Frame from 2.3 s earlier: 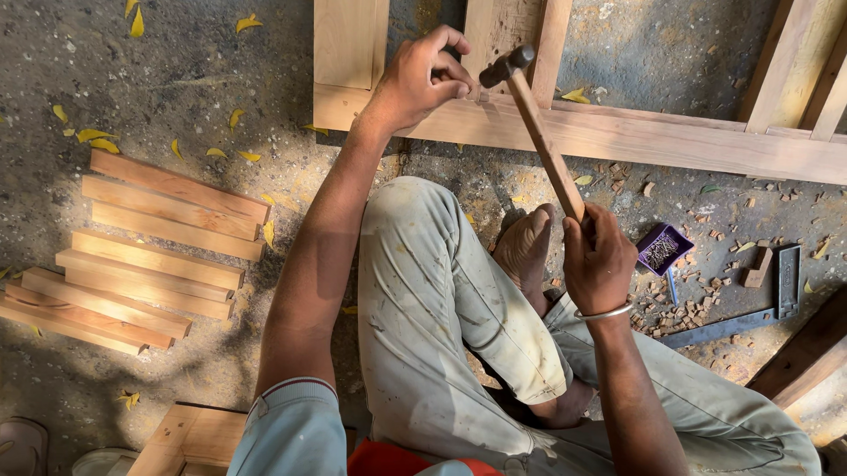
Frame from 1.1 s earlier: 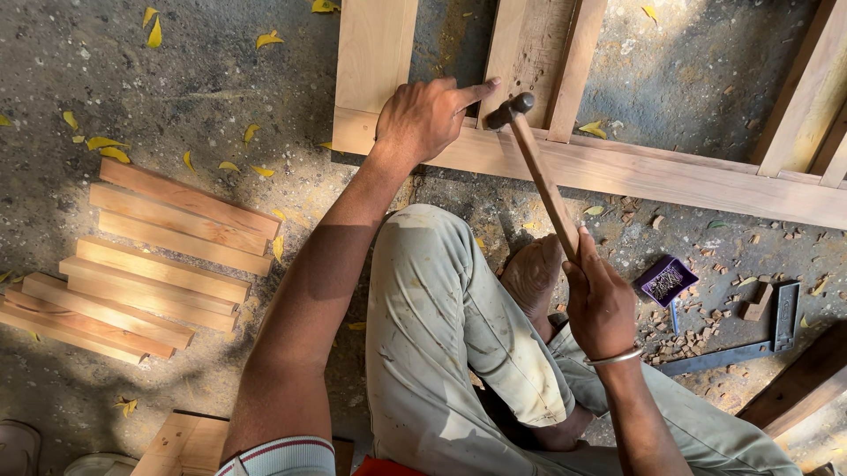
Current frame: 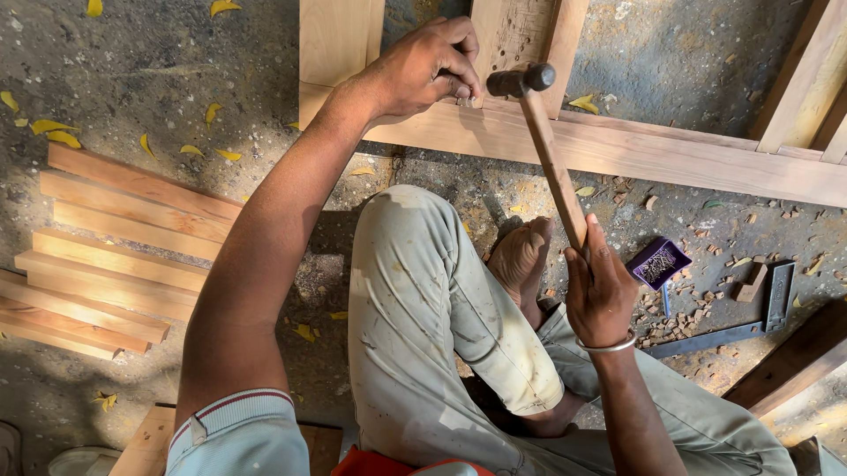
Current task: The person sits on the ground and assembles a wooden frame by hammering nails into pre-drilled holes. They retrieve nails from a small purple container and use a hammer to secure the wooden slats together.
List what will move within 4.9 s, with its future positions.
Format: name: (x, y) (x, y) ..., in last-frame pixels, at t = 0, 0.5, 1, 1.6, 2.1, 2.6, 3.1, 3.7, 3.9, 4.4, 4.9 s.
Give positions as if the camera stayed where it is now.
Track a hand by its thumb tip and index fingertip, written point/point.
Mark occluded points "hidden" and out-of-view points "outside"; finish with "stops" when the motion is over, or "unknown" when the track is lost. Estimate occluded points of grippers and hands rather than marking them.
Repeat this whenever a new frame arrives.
ball-peen hammer with wooden handle: (552, 159) (554, 156) (536, 162) (556, 169) (560, 173) (562, 171) (559, 172) (591, 168) (588, 170) stops
small metal nail: (470, 100) (466, 100) (470, 102) (476, 103) (476, 106) (444, 100) (451, 100) (459, 99) (458, 100) hidden hidden
left hand: (469, 101)/(479, 95) (467, 92)/(476, 91) (459, 99)/(469, 94) (467, 112)/(479, 95) (478, 88)/(476, 86) (462, 84)/(456, 82) (443, 104)/(440, 94) (415, 84)/(428, 86) (455, 100)/(460, 83) (430, 122)/(424, 103) (435, 115)/(454, 100)
right hand: (572, 248)/(597, 215) (571, 245)/(595, 212) (563, 245)/(584, 213) (573, 258)/(595, 225) (569, 262)/(592, 230) (569, 262)/(593, 231) (562, 263)/(585, 233) (578, 263)/(597, 232) (577, 263)/(596, 231) (575, 261)/(592, 229) (572, 261)/(586, 230)

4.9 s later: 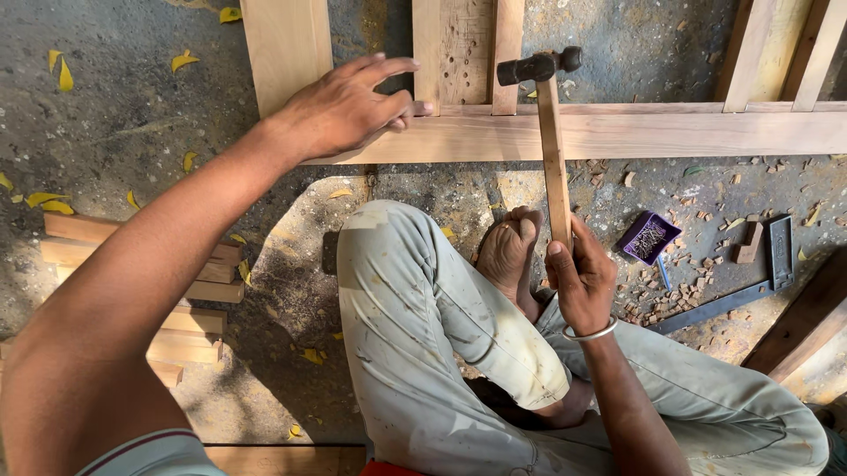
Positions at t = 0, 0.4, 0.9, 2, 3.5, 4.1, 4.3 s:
ball-peen hammer with wooden handle: (553, 152) (562, 147) (556, 152) (549, 157) (519, 168) (498, 163) (532, 154)
left hand: (399, 122)/(415, 105) (426, 85)/(425, 81) (419, 93)/(419, 89) (424, 104)/(426, 98) (429, 107)/(435, 69) (428, 110)/(432, 64) (429, 110)/(434, 62)
right hand: (555, 243)/(565, 210) (561, 245)/(574, 211) (557, 247)/(569, 212) (552, 252)/(562, 218) (539, 257)/(556, 224) (533, 244)/(547, 212) (551, 246)/(574, 217)

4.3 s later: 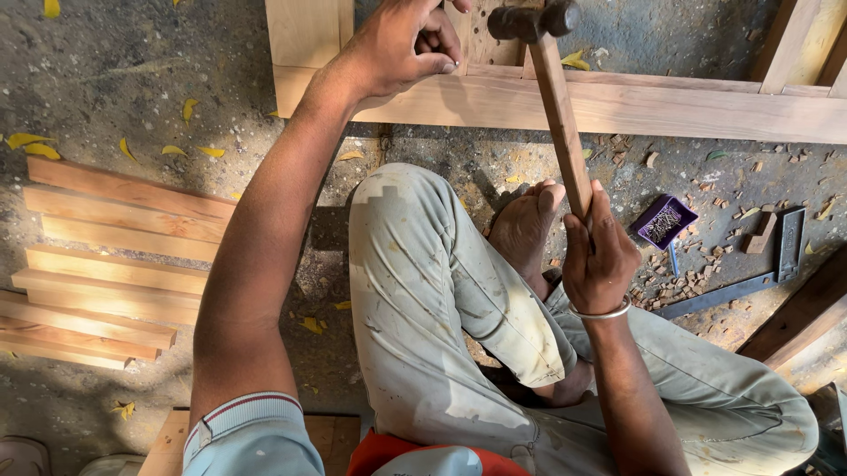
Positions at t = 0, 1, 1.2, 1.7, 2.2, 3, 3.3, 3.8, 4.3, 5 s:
ball-peen hammer with wooden handle: (561, 116) (522, 127) (529, 133) (536, 133) (526, 115) (541, 111) (535, 112) (547, 130) (533, 110) (555, 113)
left hand: (452, 63)/(464, 7) (453, 63)/(463, 6) (457, 66)/(459, 21) (432, 33)/(444, 10) (405, 27)/outside (407, 29)/outside (407, 29)/outside (407, 23)/outside (401, 26)/outside (403, 17)/(414, 4)
right hand: (572, 215)/(600, 186) (548, 216)/(568, 184) (550, 218)/(572, 187) (560, 213)/(578, 193) (559, 201)/(577, 183) (562, 200)/(578, 188) (563, 198)/(578, 185) (564, 207)/(584, 191) (563, 198)/(579, 186) (568, 196)/(584, 182)

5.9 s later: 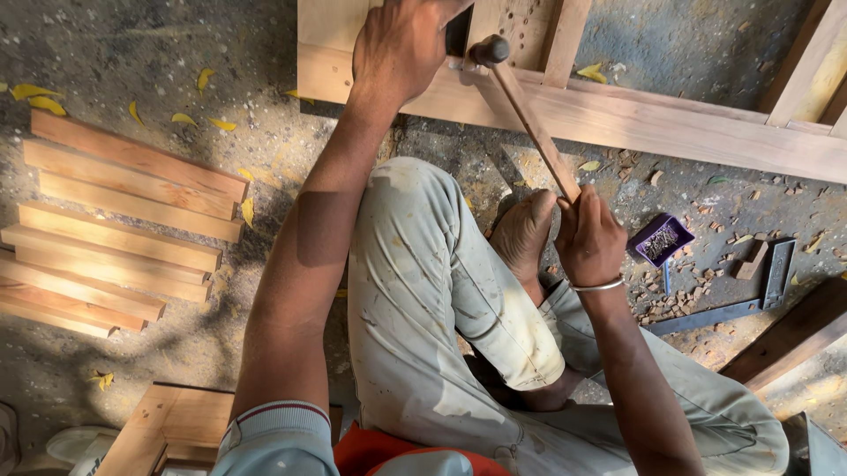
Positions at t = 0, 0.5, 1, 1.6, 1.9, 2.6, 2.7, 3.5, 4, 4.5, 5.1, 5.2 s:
ball-peen hammer with wooden handle: (531, 124) (559, 119) (534, 123) (613, 198) (623, 208) (609, 206) (613, 210) (673, 331) (757, 402) (768, 421) (761, 411) (761, 411)
left hand: (433, 15)/outside (430, 14)/outside (432, 17)/outside (502, 20)/(460, 6) (501, 13)/(450, 6) (488, 21)/outside outside (749, 300)/(794, 253) (635, 198)/(619, 207) (616, 237)/(620, 225) (632, 227)/(632, 218) (635, 229)/(637, 219)
right hand: (570, 200)/(587, 189) (574, 197)/(594, 187) (571, 196)/(588, 185) (611, 271)/(624, 265) (615, 288)/(624, 283) (604, 288)/(608, 280) (608, 296)/(607, 288) (628, 392)/(588, 381) (689, 436)/(666, 419) (704, 455)/(682, 435) (700, 449)/(678, 431) (700, 449)/(677, 430)

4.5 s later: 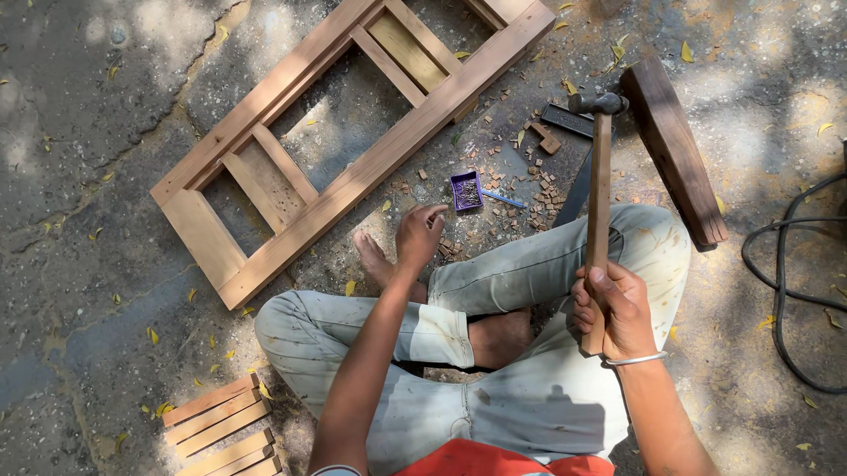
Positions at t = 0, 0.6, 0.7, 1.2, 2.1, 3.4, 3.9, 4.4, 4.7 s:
ball-peen hammer with wooden handle: (600, 205) (594, 205) (595, 204) (595, 204) (490, 213) (370, 212) (365, 194) (360, 197) (361, 201)
small metal nail: hidden hidden hidden hidden (295, 202) hidden (330, 199) stops
left hand: (443, 216)/(443, 208) (470, 199)/(463, 195) (470, 198)/(462, 194) (448, 199)/(441, 202) (310, 197)/(308, 185) (331, 200)/(310, 172) (330, 196)/(314, 177) (316, 198)/(317, 184) (312, 197)/(318, 182)
right hand: (597, 271)/(583, 275) (595, 271)/(580, 276) (596, 271)/(580, 276) (598, 269)/(581, 274) (510, 268)/(508, 277) (403, 244)/(412, 232) (400, 232)/(410, 224) (398, 230)/(407, 221) (396, 229)/(403, 218)

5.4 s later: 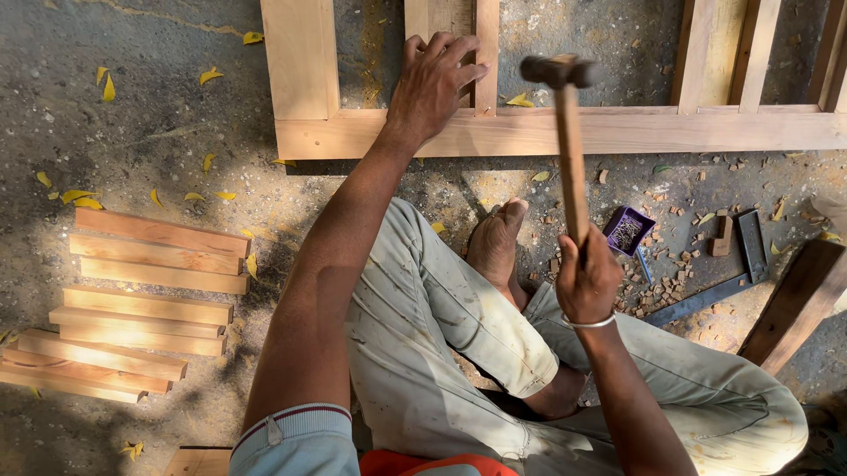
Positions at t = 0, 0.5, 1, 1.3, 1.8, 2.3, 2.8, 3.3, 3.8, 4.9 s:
ball-peen hammer with wooden handle: (570, 159) (533, 163) (574, 159) (540, 157) (563, 167) (534, 162) (543, 167) (541, 159) (569, 165) (734, 387)
left hand: (456, 78)/(482, 71) (464, 77)/(485, 68) (468, 78)/(489, 64) (470, 78)/(488, 63) (469, 77)/(491, 61) (464, 68)/(488, 63) (468, 69)/(491, 62) (470, 72)/(486, 65) (466, 64)/(485, 52) (570, 138)/(543, 145)
right hand: (561, 235)/(576, 226) (548, 231)/(562, 223) (562, 230)/(577, 222) (548, 227)/(565, 218) (554, 225)/(574, 212) (543, 226)/(559, 217) (543, 224)/(561, 212) (550, 227)/(566, 217) (568, 238)/(583, 229) (679, 429)/(671, 427)

